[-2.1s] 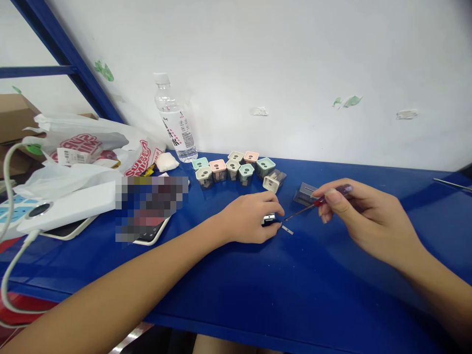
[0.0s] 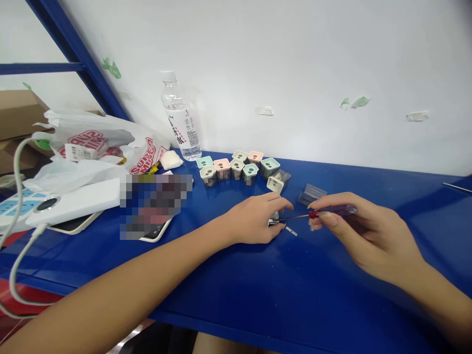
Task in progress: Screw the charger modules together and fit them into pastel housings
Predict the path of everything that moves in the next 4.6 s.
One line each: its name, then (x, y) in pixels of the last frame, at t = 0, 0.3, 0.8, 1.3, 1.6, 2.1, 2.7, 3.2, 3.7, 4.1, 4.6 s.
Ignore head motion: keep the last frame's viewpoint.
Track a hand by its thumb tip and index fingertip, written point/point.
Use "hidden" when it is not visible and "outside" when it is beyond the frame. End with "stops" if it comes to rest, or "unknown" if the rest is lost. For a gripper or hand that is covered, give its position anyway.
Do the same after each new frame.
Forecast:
small screwdriver with red and purple handle: (314, 213) (314, 221) (310, 219) (311, 215) (312, 222) (309, 220) (308, 222) (307, 224) (324, 215) stops
left hand: (282, 226)/(291, 214) (282, 226)/(290, 215) (283, 226)/(289, 216) (283, 227)/(288, 218) (284, 226)/(290, 218) (283, 225)/(289, 218) (283, 224)/(287, 217) (283, 225)/(286, 220) (283, 225)/(288, 216) (282, 226)/(289, 219) (286, 233)/(288, 234)
right hand: (317, 217)/(311, 209) (326, 224)/(323, 227) (313, 221)/(312, 214) (321, 223)/(311, 185) (312, 229)/(308, 192) (322, 225)/(306, 189) (315, 226)/(306, 218) (312, 228)/(303, 219) (331, 210)/(324, 196) (326, 205)/(318, 196) (328, 204)/(320, 196)

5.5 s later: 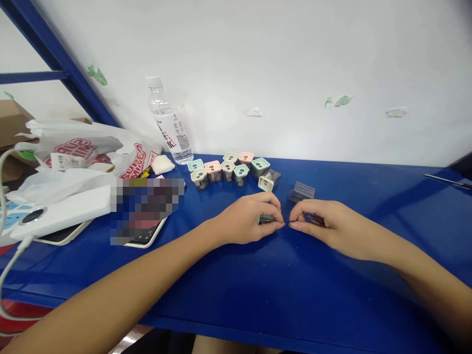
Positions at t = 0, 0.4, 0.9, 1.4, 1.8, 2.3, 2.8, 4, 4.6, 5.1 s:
small screwdriver with red and purple handle: (310, 217) (313, 211) (301, 217) (319, 199) (298, 214) (309, 202) (315, 197) (309, 196) (299, 204) (300, 211)
mint green sharpener lid with blade module: (266, 218) (269, 217) (273, 223) (261, 206) (259, 205) (258, 211) (260, 213) (263, 214) stops
small metal blade: (288, 224) (286, 216) (277, 224) hidden hidden hidden hidden hidden hidden hidden
left hand: (282, 225)/(284, 229) (284, 233)/(296, 199) (282, 231)/(294, 185) (269, 210)/(284, 195) (266, 211)/(284, 191) (265, 217)/(278, 212) (279, 218)/(280, 219) (286, 233)/(284, 211) (286, 235)/(285, 212) (283, 238)/(286, 202)
right hand: (291, 222)/(291, 230) (290, 216)/(294, 225) (275, 218)/(287, 231) (304, 191)/(295, 183) (300, 202)/(293, 206) (318, 188)/(310, 192) (329, 181)/(320, 184) (319, 193)/(311, 172) (309, 205)/(304, 176) (303, 213)/(307, 217)

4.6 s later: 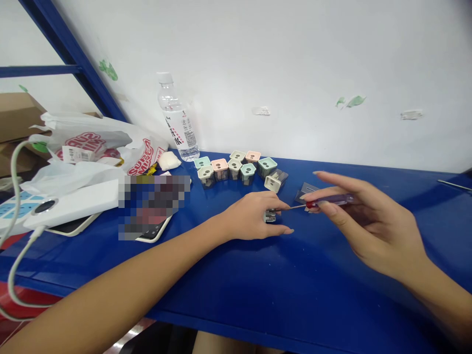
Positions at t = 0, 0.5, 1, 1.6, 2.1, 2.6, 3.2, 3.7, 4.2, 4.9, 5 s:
small screwdriver with red and purple handle: (310, 205) (311, 212) (312, 210) (308, 211) (307, 212) (309, 215) (325, 203) hidden hidden hidden hidden
mint green sharpener lid with blade module: (270, 215) (271, 216) (271, 219) (270, 218) (271, 219) (271, 220) (270, 216) (273, 209) (280, 206) (280, 224) (281, 224)
smoky transparent sharpener housing: (308, 194) (308, 194) (308, 194) (308, 194) (308, 194) (308, 194) (308, 194) (308, 194) (301, 207) (300, 226) (299, 226)
left hand: (294, 235)/(292, 212) (290, 238)/(293, 202) (288, 236)/(294, 203) (288, 236)/(291, 203) (289, 236)/(293, 204) (288, 234)/(292, 205) (287, 232)/(293, 202) (286, 223)/(286, 204) (300, 233)/(294, 184) (299, 259)/(306, 189) (303, 261)/(306, 189)
right hand: (321, 206)/(317, 176) (315, 214)/(317, 218) (320, 209)/(322, 211) (317, 212)/(327, 220) (317, 213)/(320, 214) (317, 218)/(322, 223) (328, 198)/(339, 214) (341, 170)/(332, 177) (293, 219)/(292, 206) (288, 227)/(290, 229) (287, 226)/(291, 230)

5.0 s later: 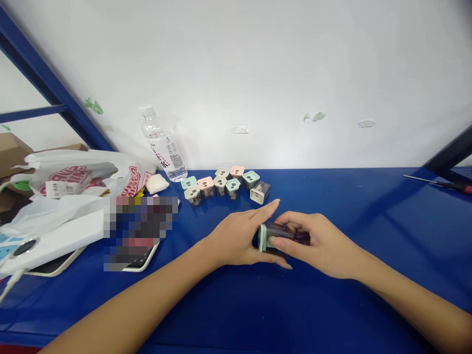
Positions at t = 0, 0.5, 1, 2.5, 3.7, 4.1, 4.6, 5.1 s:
small screwdriver with red and purple handle: hidden hidden (296, 221) (278, 206) (281, 216) (282, 212) (306, 228) (299, 229)
mint green sharpener lid with blade module: (263, 238) (268, 240) (272, 211) (272, 199) stops
smoky transparent sharpener housing: (279, 238) (282, 243) (274, 221) (272, 207) stops
cream hexagonal sharpener: (193, 195) (193, 195) (193, 195) (193, 195) (193, 195) (193, 195) (194, 197) (213, 214)
mint green sharpener lid with blade module: (189, 182) (189, 182) (189, 182) (189, 182) (189, 182) (189, 182) (190, 183) (204, 198)
left hand: (287, 271)/(284, 201) (293, 270)/(284, 200) (269, 225)/(272, 200) (275, 222)/(265, 232) (268, 221)/(266, 231) (274, 228)/(267, 222) (195, 181)/(194, 171) (207, 198)/(205, 188)
right hand: (268, 239)/(275, 242) (268, 236)/(275, 246) (278, 224)/(280, 218) (319, 175)/(275, 186) (290, 194)/(284, 192) (287, 203)/(283, 205) (296, 195)/(287, 212) (276, 229)/(272, 235)

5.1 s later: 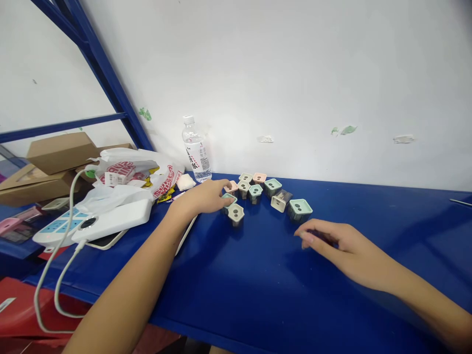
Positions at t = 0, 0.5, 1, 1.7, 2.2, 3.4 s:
small screwdriver with red and purple handle: (324, 239) (304, 263) (310, 248) hidden hidden hidden
cream hexagonal sharpener: (236, 214) (286, 234) (303, 212) stops
mint green sharpener lid with blade module: (229, 199) (263, 222) (281, 234) (287, 254) (288, 256) (272, 226)
smoky transparent sharpener housing: (227, 207) (263, 233) (284, 245) (303, 258) (306, 257) (295, 243)
left hand: (233, 199)/(230, 189) (265, 218)/(256, 222) (298, 254)/(289, 232) (307, 281)/(287, 251) (307, 275)/(291, 261) (276, 244)/(280, 223)
right hand: (300, 235)/(294, 241) (286, 263)/(270, 245) (287, 264)/(284, 233) (304, 265)/(285, 254) (300, 262)/(293, 261) (293, 254)/(287, 230)

